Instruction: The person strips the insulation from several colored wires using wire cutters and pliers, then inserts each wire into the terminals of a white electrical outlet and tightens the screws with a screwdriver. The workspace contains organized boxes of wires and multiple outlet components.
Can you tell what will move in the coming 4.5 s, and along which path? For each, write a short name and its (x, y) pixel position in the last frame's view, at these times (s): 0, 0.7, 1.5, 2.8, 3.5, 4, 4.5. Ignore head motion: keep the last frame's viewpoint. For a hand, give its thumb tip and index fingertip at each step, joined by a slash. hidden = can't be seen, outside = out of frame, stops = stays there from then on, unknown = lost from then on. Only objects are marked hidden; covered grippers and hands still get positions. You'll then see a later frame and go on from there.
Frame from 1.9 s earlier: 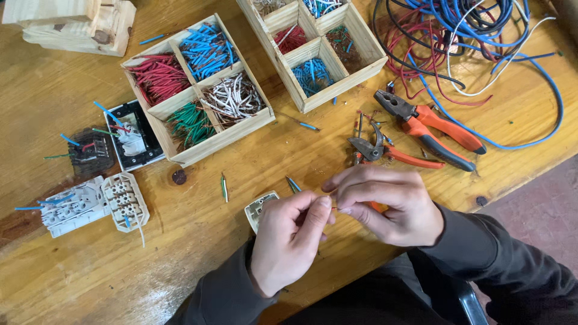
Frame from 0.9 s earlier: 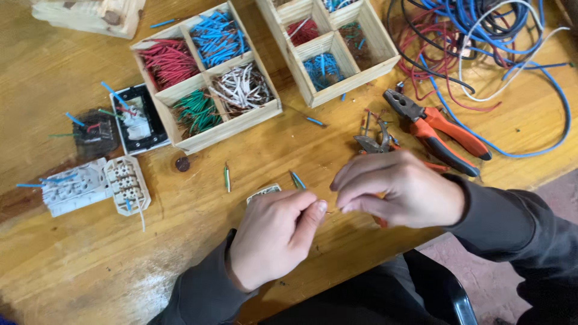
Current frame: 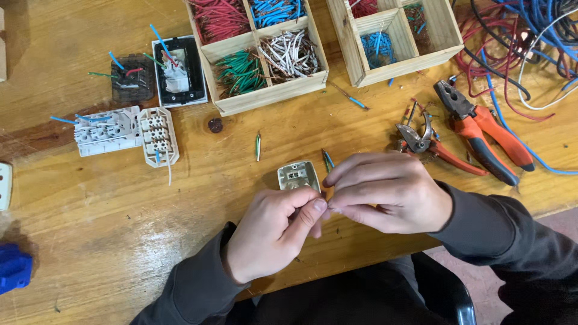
short red wire piece: (326, 207) (328, 198) (327, 190) (330, 185) (328, 191) (342, 184) (335, 191)
left hand: (325, 202)/(319, 226) (327, 202)/(337, 190) (314, 185)/(316, 183) (314, 176)/(316, 176) (314, 178)/(314, 184) (322, 207)/(298, 167) (319, 196)/(294, 170)
right hand: (338, 209)/(334, 205) (331, 206)/(328, 187) (331, 205)/(326, 194) (331, 195)/(323, 177) (327, 199)/(318, 183) (342, 195)/(344, 189) (341, 200)/(338, 195)

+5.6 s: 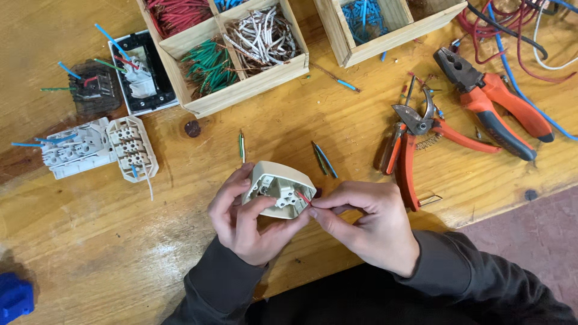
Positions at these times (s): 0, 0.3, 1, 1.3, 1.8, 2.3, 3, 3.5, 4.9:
short red wire piece: (304, 198) (301, 198) (298, 190) (300, 188) (303, 186) (316, 187) (315, 197) (313, 197) (308, 198)
white square outlet box: (280, 190) (275, 191) (268, 187) (267, 186) (274, 184) (291, 176) (308, 183) (279, 192) (270, 194)
orange-handled screwdriver: (397, 135) (397, 135) (397, 135) (397, 135) (397, 135) (397, 135) (394, 143) (404, 151) (333, 197)
left hand: (309, 204)/(271, 199) (308, 206)/(270, 199) (306, 201)/(271, 192) (304, 203)/(269, 184) (307, 201)/(277, 184) (313, 203)/(288, 173) (318, 208)/(290, 160) (318, 208)/(291, 162) (315, 205)/(280, 160)
right hand: (311, 212)/(309, 205) (309, 214)/(307, 208) (305, 199)/(306, 193) (304, 196)/(309, 192) (304, 193)/(318, 190) (364, 171)/(371, 160) (391, 157)/(378, 151) (404, 158)/(426, 130) (331, 227)/(379, 200)

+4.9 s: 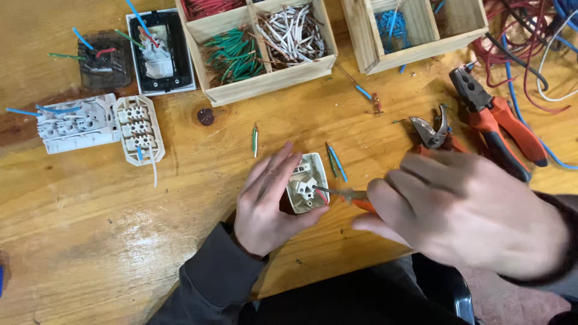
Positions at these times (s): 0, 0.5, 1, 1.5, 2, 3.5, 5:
short red wire piece: (322, 196) (321, 196) (321, 197) (321, 195) (321, 194) hidden (310, 192)
white square outlet box: (307, 183) (305, 184) (305, 182) (305, 182) (306, 182) (305, 189) (295, 181)
orange-handled screwdriver: (354, 195) (336, 203) (339, 206) (337, 198) (330, 192) hidden (333, 228)
left hand: (328, 204)/(299, 155) (326, 204)/(297, 154) (328, 203)/(297, 154) (327, 201)/(297, 154) (328, 204)/(299, 154) (333, 204)/(319, 186) (308, 202)/(295, 144)
right hand: (351, 225)/(402, 201) (337, 213)/(353, 203) (331, 222)/(380, 205) (340, 212)/(372, 195) (379, 198)/(349, 188) (352, 238)/(324, 191) (394, 219)/(343, 204)

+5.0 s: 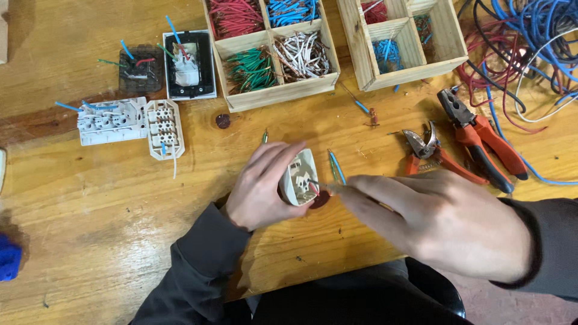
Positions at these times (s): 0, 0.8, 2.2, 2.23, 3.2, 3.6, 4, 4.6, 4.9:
orange-handled screwdriver: (334, 189) (348, 183) (333, 184) (335, 184) (336, 183) (341, 177) (336, 180) (332, 179) (340, 179)
right hand: (385, 202)/(343, 188) (355, 190)/(374, 186) (350, 205)/(343, 184) (351, 205)/(340, 183) (335, 187)/(365, 187) (348, 188)/(351, 177) (346, 180)/(358, 186) (347, 181)/(349, 184) (356, 180)/(361, 184)

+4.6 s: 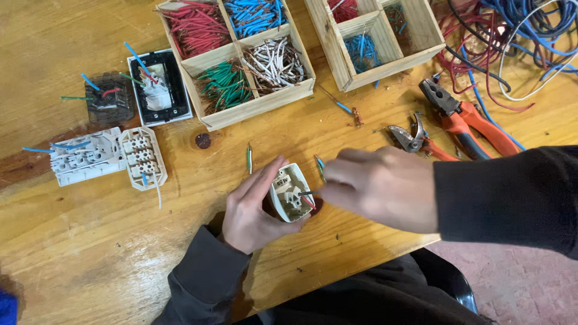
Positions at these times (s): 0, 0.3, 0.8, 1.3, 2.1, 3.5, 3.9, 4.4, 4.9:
short red wire piece: (308, 201) (308, 201) (309, 202) (309, 201) (312, 204) (311, 205) (314, 206) (312, 207) (298, 215)
white square outlet box: (292, 193) (292, 192) (292, 193) (292, 193) (293, 193) (294, 194) (295, 195) (294, 195) (275, 203)
orange-handled screwdriver: (318, 191) (327, 189) (325, 194) (315, 192) (327, 193) (330, 190) (318, 194) (314, 196) (355, 152)
left hand: (302, 216)/(283, 157) (300, 216)/(282, 156) (301, 216)/(283, 157) (305, 210)/(285, 158) (305, 214)/(283, 156) (310, 212)/(287, 156) (306, 216)/(285, 157) (311, 217)/(289, 155) (306, 232)/(256, 173)
right hand: (333, 192)/(336, 195) (344, 188)/(349, 191) (331, 204)/(335, 191) (347, 193)/(331, 187) (338, 210)/(329, 192) (328, 195)/(348, 185) (350, 198)/(321, 188) (343, 204)/(330, 197) (358, 159)/(356, 155)

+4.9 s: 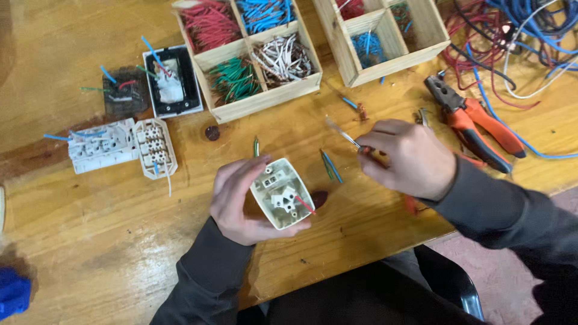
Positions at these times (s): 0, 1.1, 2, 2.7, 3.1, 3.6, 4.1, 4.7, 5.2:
short red wire piece: (304, 205) (306, 200) (314, 197) (312, 197) (312, 197) (312, 197) (312, 197) hidden hidden
white square outlet box: (283, 193) (285, 192) (298, 184) (292, 182) stops
orange-handled screwdriver: (360, 147) (318, 143) stops
short blue wire piece: (332, 167) (332, 167) (332, 167) (322, 154) (323, 164) (325, 178) (326, 193) (319, 178) (320, 188)
left hand: (312, 223)/(264, 164) (313, 221)/(270, 162) (310, 211)/(295, 156) (316, 245)/(292, 153) (314, 246)/(288, 155) (312, 244)/(289, 157) (317, 235)/(292, 162) (302, 201)/(304, 192) (289, 193)/(298, 191)
right hand: (364, 154)/(361, 151) (330, 217)/(318, 205) (335, 169)/(337, 175) (324, 173)/(335, 174) (322, 177)/(330, 173) (326, 184)/(328, 182) (324, 188)/(328, 184) (326, 181)/(327, 167) (311, 195)/(308, 185)

